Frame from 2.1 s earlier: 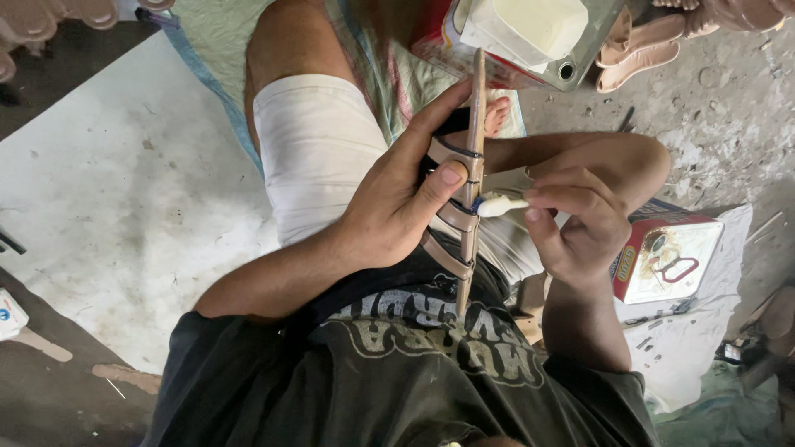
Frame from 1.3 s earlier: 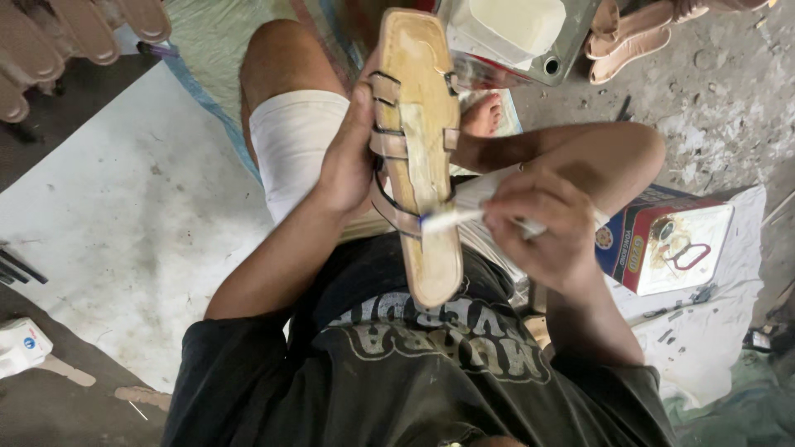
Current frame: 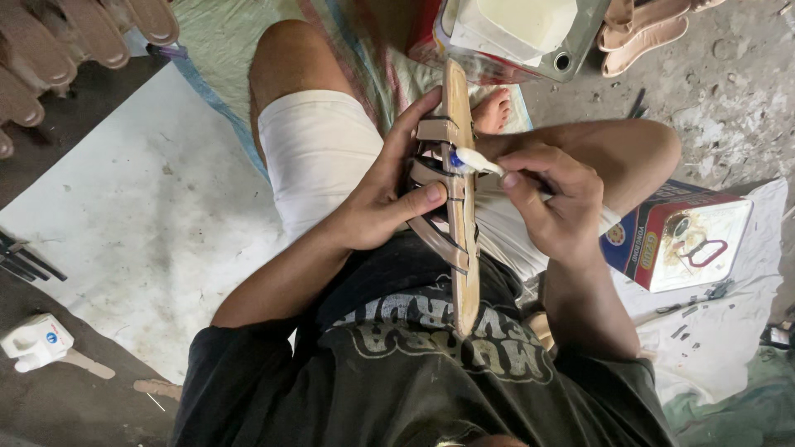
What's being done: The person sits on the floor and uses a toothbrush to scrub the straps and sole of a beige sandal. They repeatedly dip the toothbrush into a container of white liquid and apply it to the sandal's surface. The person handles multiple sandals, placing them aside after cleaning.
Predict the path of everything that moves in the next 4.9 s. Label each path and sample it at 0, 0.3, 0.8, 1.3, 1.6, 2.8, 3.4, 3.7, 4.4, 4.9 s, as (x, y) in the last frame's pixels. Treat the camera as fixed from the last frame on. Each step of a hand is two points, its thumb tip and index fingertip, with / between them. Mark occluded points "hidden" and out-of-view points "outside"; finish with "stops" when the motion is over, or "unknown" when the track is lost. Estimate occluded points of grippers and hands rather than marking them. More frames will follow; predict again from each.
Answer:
white and blue toothbrush: (494, 168) (497, 196) (506, 192) (506, 209) (570, 40) (498, 162) (503, 198) (506, 196) (503, 212) (505, 223)
beige strappy sandal: (452, 196) (446, 187) (452, 194) (449, 192) (450, 243) (449, 163) (435, 144) (435, 146) (422, 143) (415, 141)
left hand: (442, 191)/(427, 98) (432, 175)/(410, 89) (447, 188)/(429, 94) (440, 185)/(428, 88) (425, 264)/(443, 154) (438, 209)/(406, 77) (438, 182)/(380, 59) (442, 187)/(375, 65) (432, 192)/(358, 71) (424, 181)/(350, 61)
right hand: (507, 177)/(506, 165) (508, 193)/(515, 186) (525, 189)/(530, 183) (514, 203)/(519, 195) (580, 66)/(580, 53) (510, 167)/(515, 161) (512, 199)/(520, 192) (520, 201)/(528, 194) (520, 212)/(524, 202) (516, 217)/(524, 210)

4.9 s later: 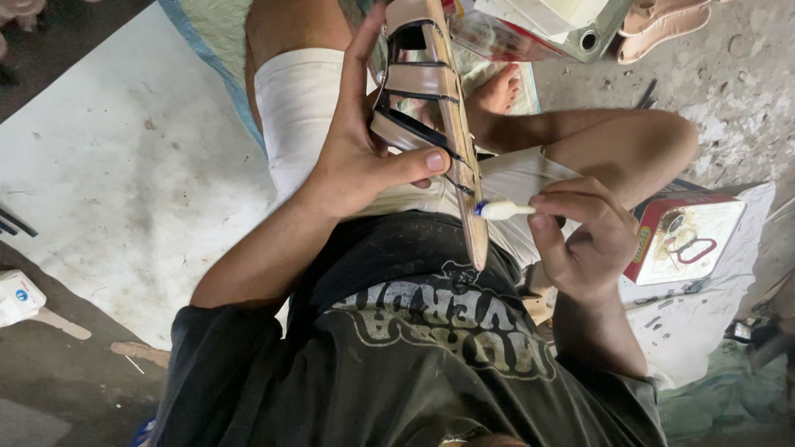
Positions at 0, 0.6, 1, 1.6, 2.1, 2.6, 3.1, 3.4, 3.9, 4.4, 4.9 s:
white and blue toothbrush: (522, 210) (524, 195) (537, 231) (577, 163) outside (594, 74) (502, 158) (505, 188) (513, 183) (555, 110) (545, 141)
beige strappy sandal: (437, 114) (435, 104) (426, 94) (500, 121) (441, 97) (429, 87) (470, 98) (466, 95) (475, 122) (485, 166) (467, 187)
left hand: (444, 159)/(372, 16) (451, 165)/(358, 11) (423, 127)/(349, 13) (478, 154)/(476, 72) (459, 146)/(427, 49) (434, 121)/(416, 91) (459, 147)/(460, 151) (456, 145)/(462, 138) (470, 158)/(466, 89) (477, 183)/(505, 100) (478, 172)/(509, 63)
right hand: (533, 205)/(544, 198) (540, 199)/(551, 194) (534, 226)/(551, 212) (543, 145)/(562, 139) (613, 10)/outside (617, 84)/(616, 71) (512, 170)/(514, 161) (517, 193)/(523, 184) (525, 187)/(530, 180) (564, 133)/(568, 119) (556, 148)/(568, 137)

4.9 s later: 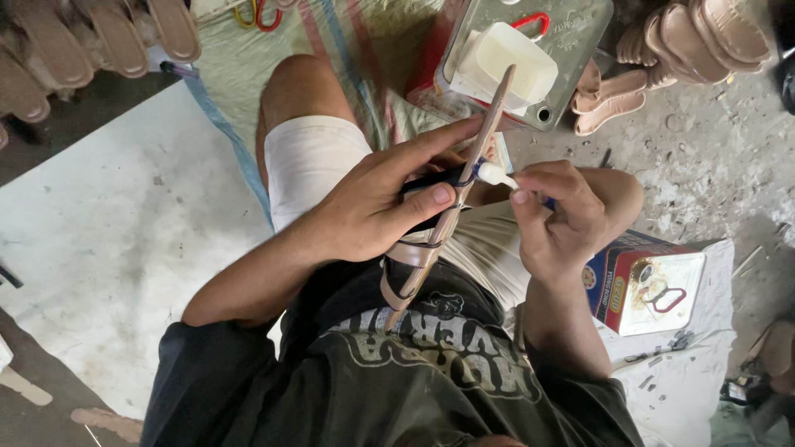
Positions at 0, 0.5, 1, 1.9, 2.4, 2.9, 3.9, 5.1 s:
white and blue toothbrush: (509, 183) (504, 201) (497, 215) (506, 201) (490, 211) (563, 189) (502, 197) (491, 225)
beige strappy sandal: (445, 211) (441, 217) (442, 213) (444, 205) (443, 189) (429, 171) (429, 149) (440, 154)
left hand: (453, 197)/(472, 118) (448, 191)/(472, 118) (444, 182)/(460, 118) (449, 182)/(460, 117) (436, 173)/(442, 94) (413, 141)/(411, 80) (422, 187)/(405, 98) (441, 213)/(417, 104)
right hand: (519, 188)/(528, 179) (517, 197)/(525, 194) (509, 211)/(516, 208) (516, 202)/(526, 195) (496, 210)/(504, 206) (559, 187)/(557, 182) (510, 205)/(510, 194) (501, 225)/(506, 218)

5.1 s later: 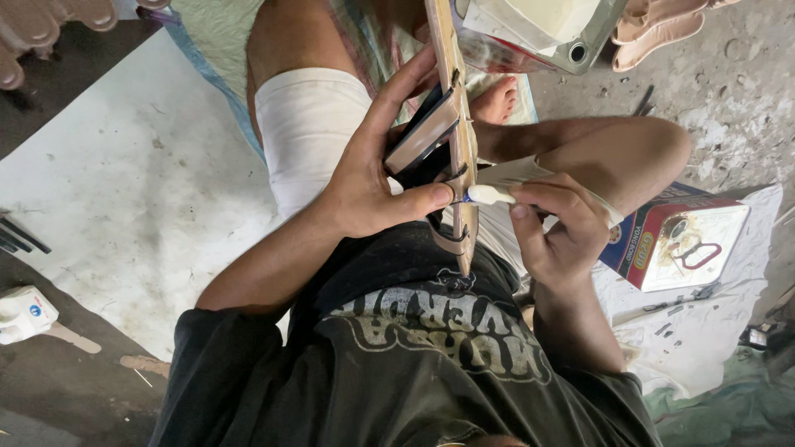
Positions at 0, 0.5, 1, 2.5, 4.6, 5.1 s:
white and blue toothbrush: (507, 199) (500, 217) (501, 231) (727, 92) (720, 70) (543, 103)
beige strappy sandal: (447, 124) (446, 139) (442, 139) (596, 151) hidden hidden
beige strappy sandal: hidden hidden hidden outside outside (485, 53)
left hand: (448, 193)/(418, 62) (448, 181)/(431, 52) (446, 167)/(423, 47) (504, 203)/(609, 121) unknown
right hand: (518, 199)/(524, 191) (505, 215)/(514, 206) (507, 221)/(515, 213) (607, 136)/(632, 111) (724, 52)/(709, 67) (494, 174)/(497, 114)

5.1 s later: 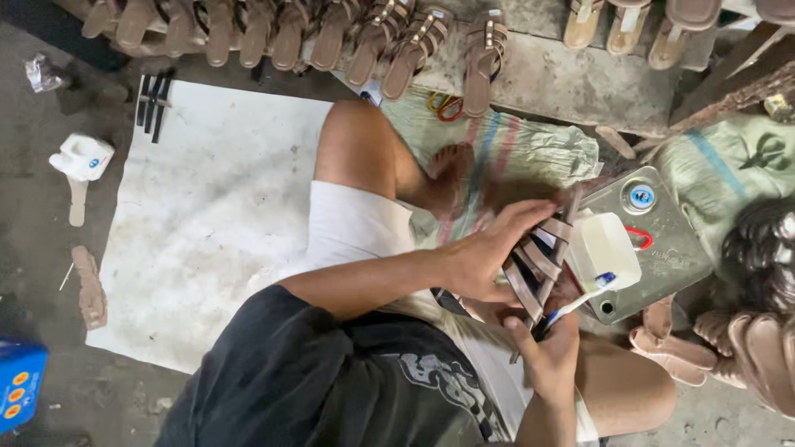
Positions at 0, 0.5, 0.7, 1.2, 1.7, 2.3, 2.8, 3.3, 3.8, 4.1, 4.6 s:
white and blue toothbrush: (576, 302) (567, 343) (603, 298) (622, 273) (542, 310) (547, 301) (529, 320) (539, 319) (540, 324) (545, 336) (554, 334)
beige strappy sandal: (542, 267) (488, 296) (461, 272) (441, 244) (494, 263) (499, 258) (499, 275) (492, 305) (488, 319) (490, 327) (491, 326)
left hand: (526, 290)/(546, 203) (519, 236)/(531, 247) (493, 238)/(501, 220) (480, 270)/(490, 201) (504, 299)/(520, 256) (500, 293)/(515, 272) (502, 304)/(516, 273) (498, 320)/(535, 268) (497, 330)/(546, 260) (495, 334)/(545, 267) (496, 334)/(538, 275)
right hand: (514, 323)/(540, 289) (545, 349)/(547, 346) (600, 323)/(616, 321) (629, 299)/(631, 293) (543, 325)/(550, 317) (547, 316)/(558, 310) (531, 324)/(540, 322) (540, 323)/(551, 322) (543, 329)/(555, 327) (556, 342)/(565, 337) (564, 338)/(575, 337)

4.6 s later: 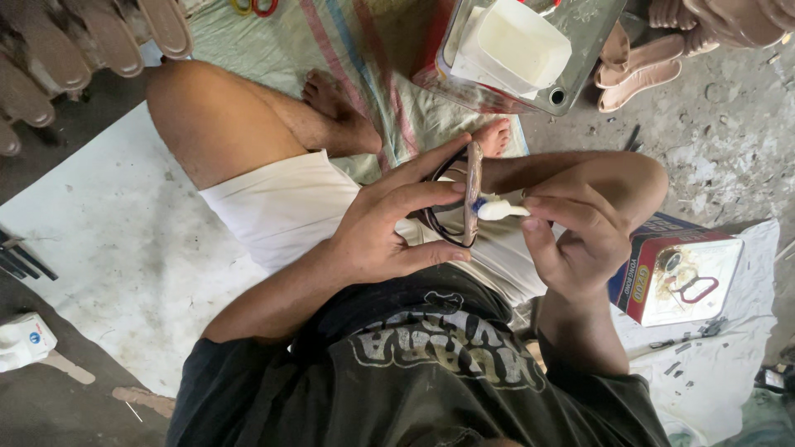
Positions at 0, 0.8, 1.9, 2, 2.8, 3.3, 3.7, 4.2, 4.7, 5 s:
white and blue toothbrush: (517, 211) (518, 213) (516, 217) (511, 220) (506, 163) (541, 56) (543, 122) (489, 185) (496, 216) (500, 196)
beige strappy sandal: (467, 196) (471, 208) (461, 222) (455, 216) (444, 216) (416, 196) (416, 187) (448, 209) (443, 190) (449, 205)
left hand: (464, 264)/(460, 191) (465, 275)/(465, 183) (454, 244)/(450, 144) (445, 227)/(445, 134) (402, 174)/(427, 110) (375, 148)/(419, 152) (389, 160)/(384, 97) (440, 206)/(428, 124) (433, 181)/(413, 107) (440, 197)/(423, 118)
right hand: (528, 207)/(538, 201) (521, 213)/(534, 202) (522, 216)/(535, 207) (518, 218)/(530, 209) (516, 174)/(522, 164) (550, 62)/(550, 52) (566, 127)/(561, 119) (498, 186)/(504, 176) (505, 210)/(511, 204) (515, 198)/(518, 189)

